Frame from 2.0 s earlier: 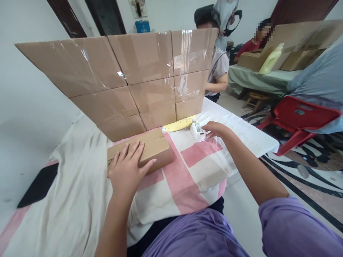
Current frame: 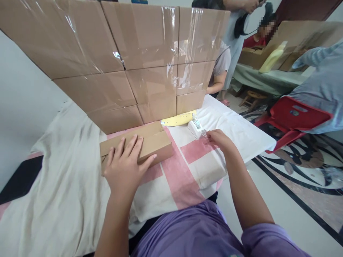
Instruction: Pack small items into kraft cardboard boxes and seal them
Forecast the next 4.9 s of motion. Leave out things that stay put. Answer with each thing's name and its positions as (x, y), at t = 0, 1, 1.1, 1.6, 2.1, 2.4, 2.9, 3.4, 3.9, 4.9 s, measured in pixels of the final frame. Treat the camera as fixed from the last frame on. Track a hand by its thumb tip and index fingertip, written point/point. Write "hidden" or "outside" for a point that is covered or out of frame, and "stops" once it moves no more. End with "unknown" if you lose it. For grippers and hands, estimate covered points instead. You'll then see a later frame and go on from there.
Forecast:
kraft cardboard box: (137, 148) (138, 145) (138, 146) (137, 145) (138, 140) (137, 140) (131, 138) (139, 148) (139, 148) (138, 153)
piece of clear tape: hidden hidden hidden (200, 137) (185, 134) (161, 134) (129, 143) (63, 135) (138, 134) hidden
left hand: (151, 153)/(142, 138) (151, 152)/(141, 136) (151, 152)/(141, 136) (152, 152)/(141, 136) (154, 154)/(145, 135) (152, 153)/(144, 137) (142, 145)/(144, 144) (97, 139)/(102, 139) (141, 132)/(142, 136) (143, 132)/(142, 125)

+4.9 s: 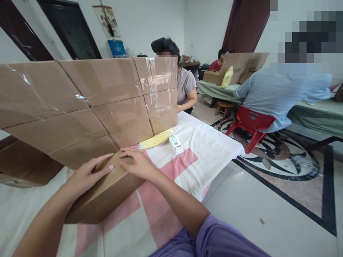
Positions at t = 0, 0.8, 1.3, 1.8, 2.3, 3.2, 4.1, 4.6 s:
kraft cardboard box: (106, 188) (110, 187) (101, 192) (102, 192) (100, 192) (101, 197) stops
small white and blue sticker: (141, 146) (141, 146) (140, 146) (138, 147) (138, 153) (139, 162) (142, 162) (140, 164)
left hand: (113, 163)/(113, 155) (115, 179)/(112, 154) (106, 191)/(101, 163) (107, 189)/(101, 164) (108, 189)/(103, 164) (105, 185)/(102, 163) stops
right hand: (119, 164)/(117, 158) (147, 143)/(144, 143) (142, 147)/(139, 146) (140, 148)/(138, 146) (137, 154)/(137, 152) (139, 164)/(138, 160) (139, 165)/(143, 161) (137, 165)/(138, 163)

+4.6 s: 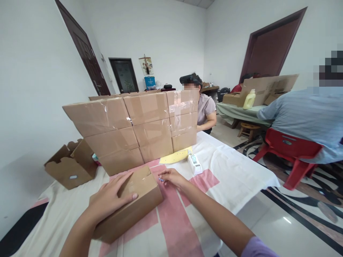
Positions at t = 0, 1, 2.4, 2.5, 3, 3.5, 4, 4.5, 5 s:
small white and blue sticker: (161, 178) (161, 180) (158, 178) (157, 180) (156, 182) (156, 184) (155, 187) (156, 189) (153, 193)
left hand: (133, 190)/(132, 172) (133, 193)/(132, 172) (128, 195)/(129, 172) (126, 197)/(127, 173) (129, 200)/(130, 173) (130, 200)/(131, 174) (128, 203)/(130, 175) (129, 207)/(132, 177) (125, 208)/(128, 179)
right hand: (159, 178)/(159, 177) (159, 178)/(160, 174) (157, 179)/(159, 173) (157, 180)/(158, 174) (156, 183)/(156, 174) (156, 185)/(156, 177) (154, 187)/(149, 177) (155, 190)/(150, 182) (152, 190)/(149, 185)

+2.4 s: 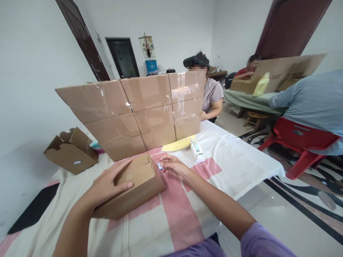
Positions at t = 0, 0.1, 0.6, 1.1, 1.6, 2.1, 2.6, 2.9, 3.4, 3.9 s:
kraft cardboard box: (131, 186) (130, 185) (131, 185) (132, 185) (133, 187) (133, 188) (129, 191) (128, 191) (126, 191) (123, 195)
small white and blue sticker: (160, 166) (159, 167) (157, 169) (158, 171) (157, 174) (158, 176) (155, 179) (154, 179) (154, 180) (151, 182)
left hand: (131, 181)/(130, 159) (129, 182)/(128, 159) (131, 185)/(132, 160) (132, 185)/(133, 161) (131, 188)/(132, 161) (132, 192)/(134, 164) (128, 192)/(130, 165) (126, 192)/(129, 166) stops
right hand: (159, 166)/(161, 161) (159, 167)/(160, 162) (157, 170)/(158, 162) (157, 172)/(158, 164) (155, 174)/(151, 164) (156, 177)/(152, 169) (154, 176)/(151, 171) (153, 179)/(150, 172) (152, 182)/(148, 173) (153, 186)/(149, 174)

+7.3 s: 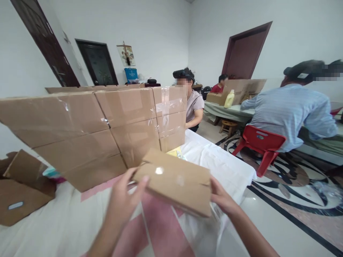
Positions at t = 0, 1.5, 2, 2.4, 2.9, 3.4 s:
kraft cardboard box: (174, 182) (201, 137) (201, 137) hidden hidden hidden
kraft cardboard box: (23, 188) (23, 188) (23, 188) (23, 179) (16, 179) (10, 181)
teal and pink packet: (53, 174) (53, 174) (53, 174) (53, 174) (51, 159) (49, 160)
right hand: (207, 197)/(197, 174) (177, 144)/(181, 150) (40, 193)/(42, 189) (48, 170)/(60, 162) (47, 174)/(53, 170) (45, 176)/(46, 178)

